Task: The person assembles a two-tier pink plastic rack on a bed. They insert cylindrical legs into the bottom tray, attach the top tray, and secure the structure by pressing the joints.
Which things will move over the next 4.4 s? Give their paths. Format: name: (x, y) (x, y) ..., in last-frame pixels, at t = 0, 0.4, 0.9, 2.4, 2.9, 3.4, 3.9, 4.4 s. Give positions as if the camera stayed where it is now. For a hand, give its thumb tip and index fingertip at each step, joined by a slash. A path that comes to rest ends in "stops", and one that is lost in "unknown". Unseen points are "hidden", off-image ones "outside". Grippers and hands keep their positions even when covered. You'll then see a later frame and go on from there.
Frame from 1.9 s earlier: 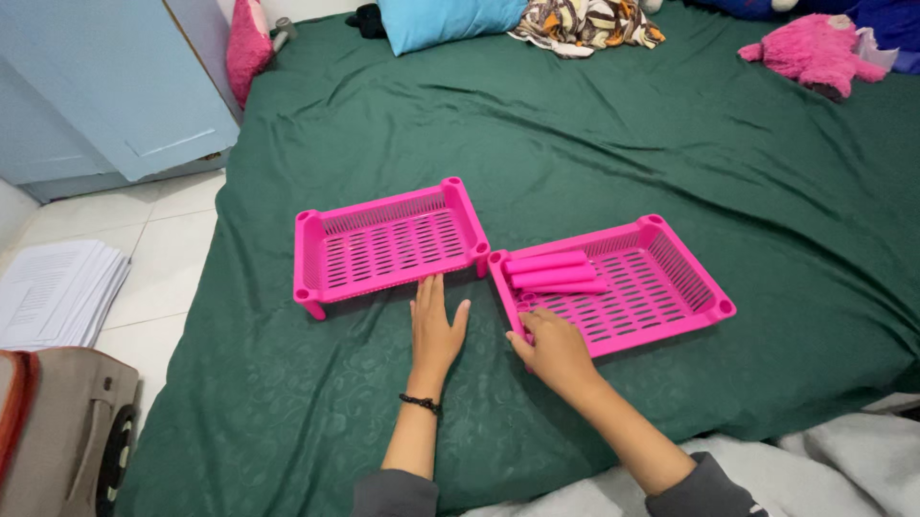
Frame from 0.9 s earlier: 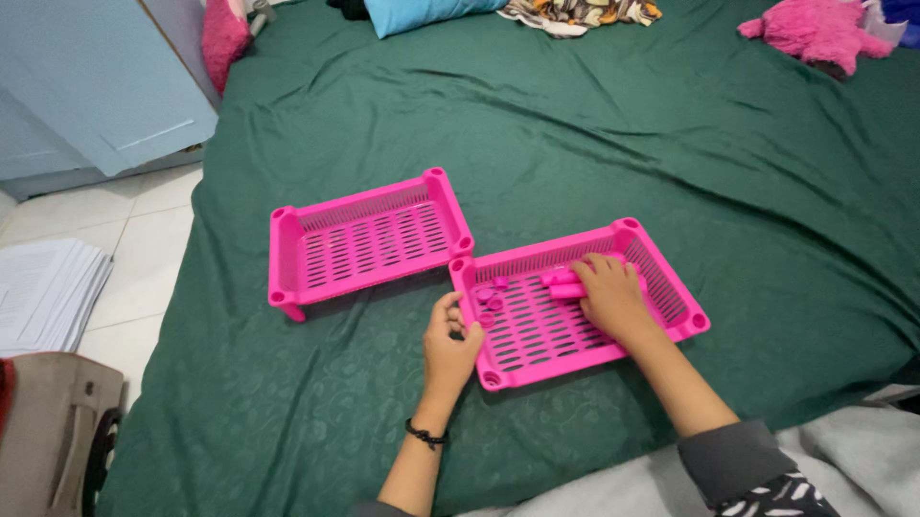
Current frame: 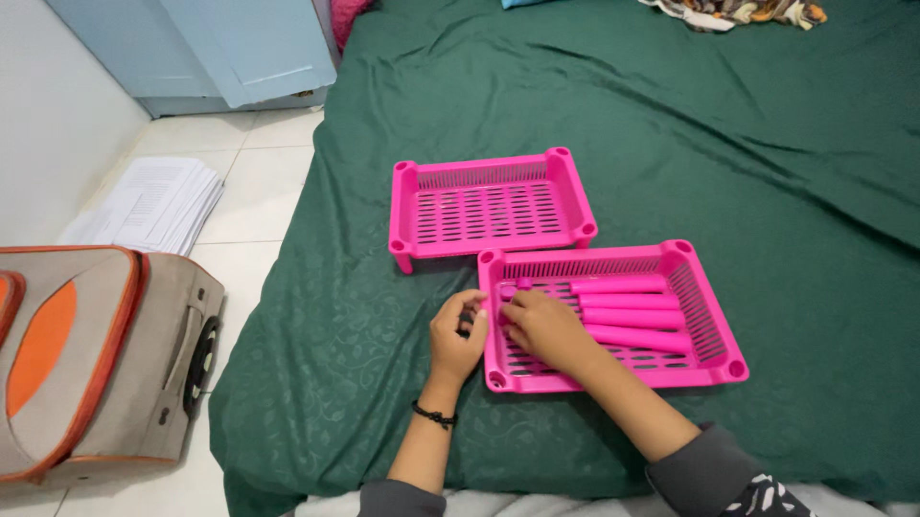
small pink cap: hidden hidden (526, 269) (483, 259) stops
left hand: (484, 310)/(482, 296) (483, 310)/(484, 287) (475, 278)/(477, 270) (478, 280)/(473, 254) stops
right hand: (508, 331)/(502, 311) (511, 324)/(510, 312) (524, 276)/(526, 268) (487, 253)/(482, 248) (482, 268)/(488, 249) stops

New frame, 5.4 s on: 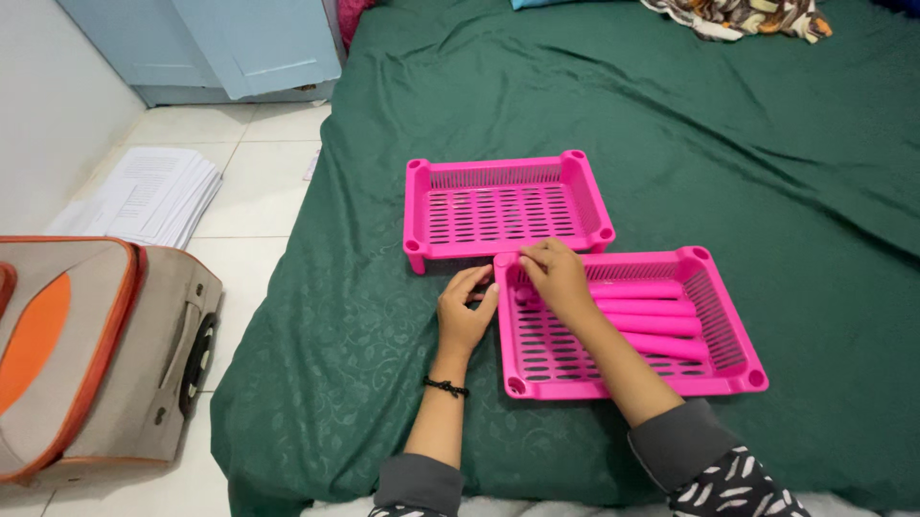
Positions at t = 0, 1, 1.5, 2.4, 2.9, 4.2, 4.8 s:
pink slotted plastic tray: (627, 326) (627, 326) (627, 326) (679, 309) (695, 295) (701, 303) (684, 306)
small pink cap: hidden (536, 306) (589, 300) (623, 312) (605, 328) (591, 335) (618, 322)
left hand: (496, 285)/(489, 266) (490, 288)/(489, 278) (486, 309)/(480, 297) (557, 301)/(555, 298) (563, 292)/(567, 302) (594, 371)/(568, 323) (565, 343)/(544, 311)
right hand: (522, 260)/(522, 248) (531, 307)/(541, 295) (591, 292)/(605, 285) (613, 317)/(618, 305) (598, 336)/(606, 319) (596, 342)/(596, 322) (628, 327)/(617, 313)

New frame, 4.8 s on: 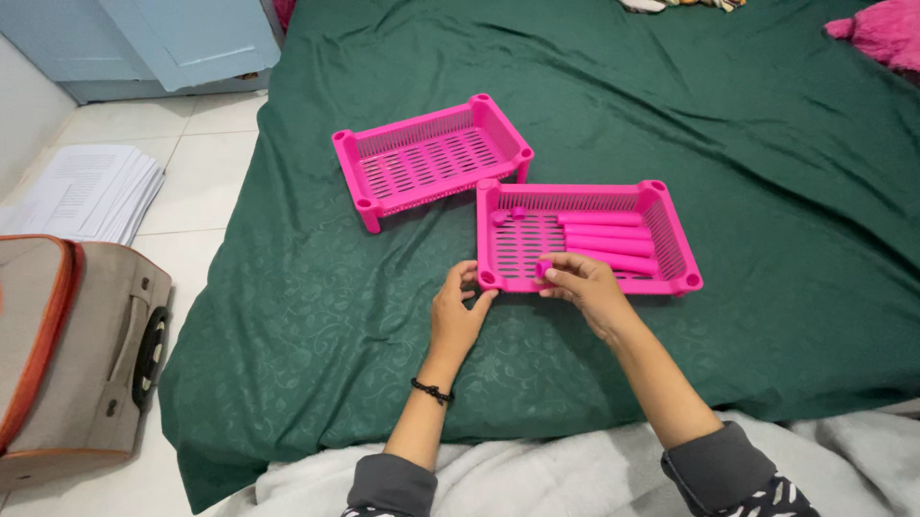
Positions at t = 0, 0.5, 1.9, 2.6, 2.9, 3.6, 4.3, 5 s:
small pink cap: (543, 269) (547, 263) (488, 280) stops
left hand: (495, 290)/(474, 262) (496, 290)/(476, 264) (490, 289)/(476, 264) (491, 289)/(476, 266) (490, 290)/(475, 267) (490, 290)/(475, 268) (493, 291)/(475, 268) (500, 297)/(491, 272)
right hand: (552, 271)/(542, 260) (546, 273)/(546, 253) (482, 283)/(490, 274) (482, 285)/(491, 279) (481, 291)/(483, 276) (482, 289)/(488, 279) (504, 283)/(503, 266) (658, 263)/(666, 252)

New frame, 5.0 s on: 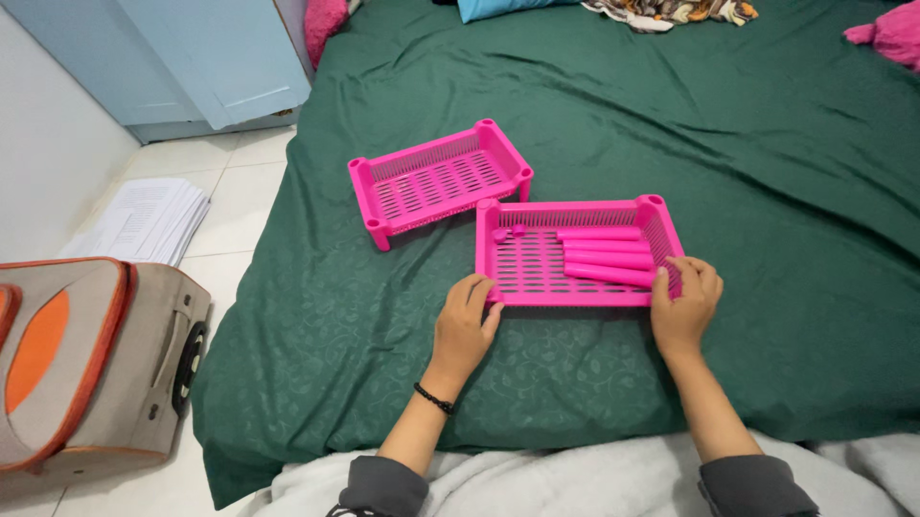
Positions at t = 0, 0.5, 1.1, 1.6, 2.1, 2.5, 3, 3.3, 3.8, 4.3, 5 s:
pink slotted plastic tray: (578, 256) (586, 253) (586, 253) (585, 252) (584, 254) (583, 253) (576, 254) (534, 261) (481, 274) stops
small pink cap: (492, 293) hidden hidden hidden hidden hidden (392, 333) stops
small pink cap: (517, 230) (517, 230) (517, 230) (517, 230) (529, 238) (537, 244) (548, 252) (541, 278) (517, 280) (573, 282) (587, 287)
left hand: (500, 306)/(490, 282) (496, 303)/(496, 287) (488, 296)/(496, 289) (493, 296)/(496, 288) (525, 231)/(526, 225) (530, 228)/(528, 224) (549, 254)/(546, 244) (546, 286)/(539, 270) (527, 287)/(516, 271) (577, 288)/(571, 271) (591, 291)/(583, 280)
right hand: (661, 273)/(668, 262) (668, 278)/(668, 267) (669, 281)/(669, 269) (674, 278)/(691, 265) (700, 274)/(687, 264) (700, 274)/(690, 264) (684, 276)/(681, 266) (640, 273)/(635, 261) (595, 273)/(583, 265) (614, 278)/(586, 279) (588, 304)/(598, 275)

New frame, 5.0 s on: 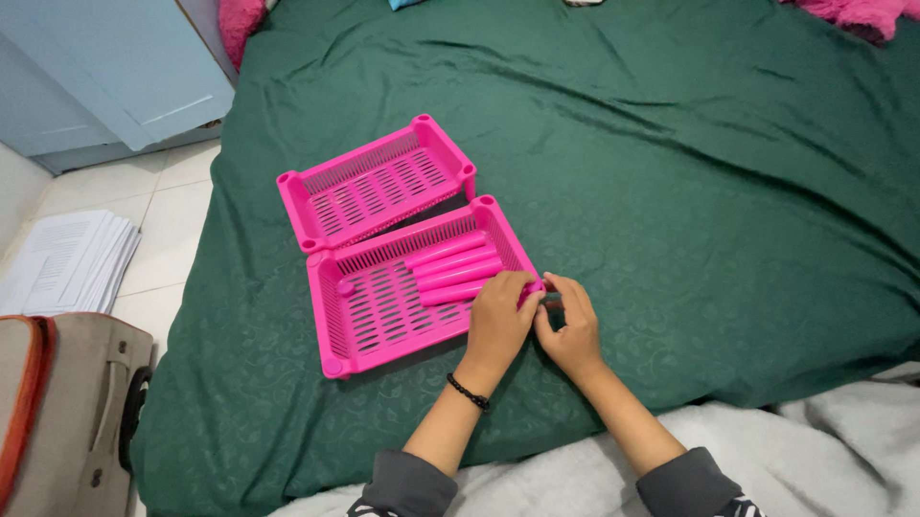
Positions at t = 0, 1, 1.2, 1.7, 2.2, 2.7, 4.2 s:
small pink cap: (536, 289) (534, 292) (534, 292) (536, 293) (533, 294) (532, 293) (533, 308)
left hand: (541, 293)/(531, 282) (528, 305)/(515, 287) (516, 314)/(503, 296) (515, 318)/(506, 305) (514, 320)/(508, 309) (505, 323)/(498, 307) (337, 310)/(327, 283)
right hand: (541, 305)/(547, 274) (547, 301)/(548, 279) (551, 292)/(550, 272) (535, 299)/(541, 284) (534, 302)/(542, 299) (532, 296)/(538, 290) (357, 312)/(339, 291)

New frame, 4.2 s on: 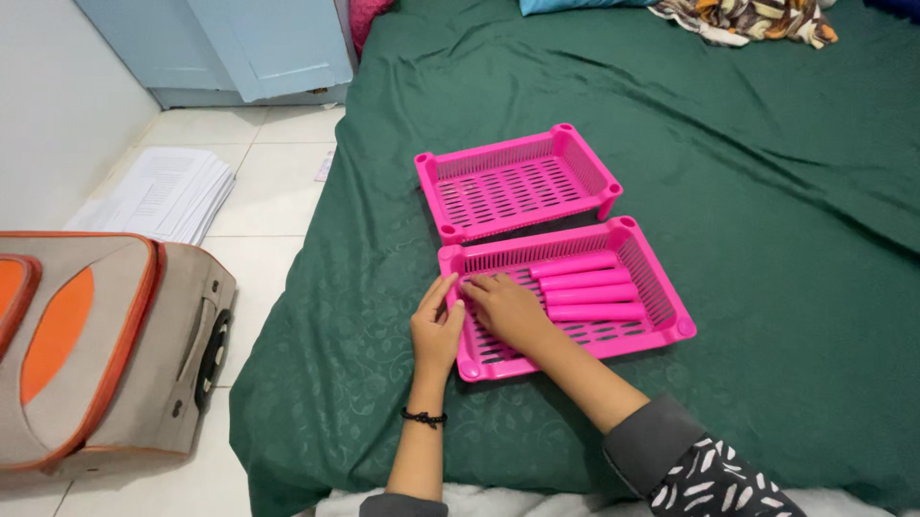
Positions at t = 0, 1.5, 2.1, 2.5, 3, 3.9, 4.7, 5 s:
pink slotted plastic tray: (563, 303) (563, 308) (559, 315) (558, 317) (556, 322) stops
small pink cap: (469, 286) (661, 283) (676, 251) (650, 245) (647, 250) stops
left hand: (459, 304)/(454, 276) (510, 295)/(495, 258) (611, 279)/(619, 250) (612, 285)/(616, 253) stops
right hand: (477, 311)/(465, 286) (661, 288)/(666, 277) (677, 256)/(685, 245) (650, 250)/(656, 239) (651, 254)/(652, 244) (651, 254)/(647, 244) (648, 261)/(646, 249) (647, 261)/(646, 253)

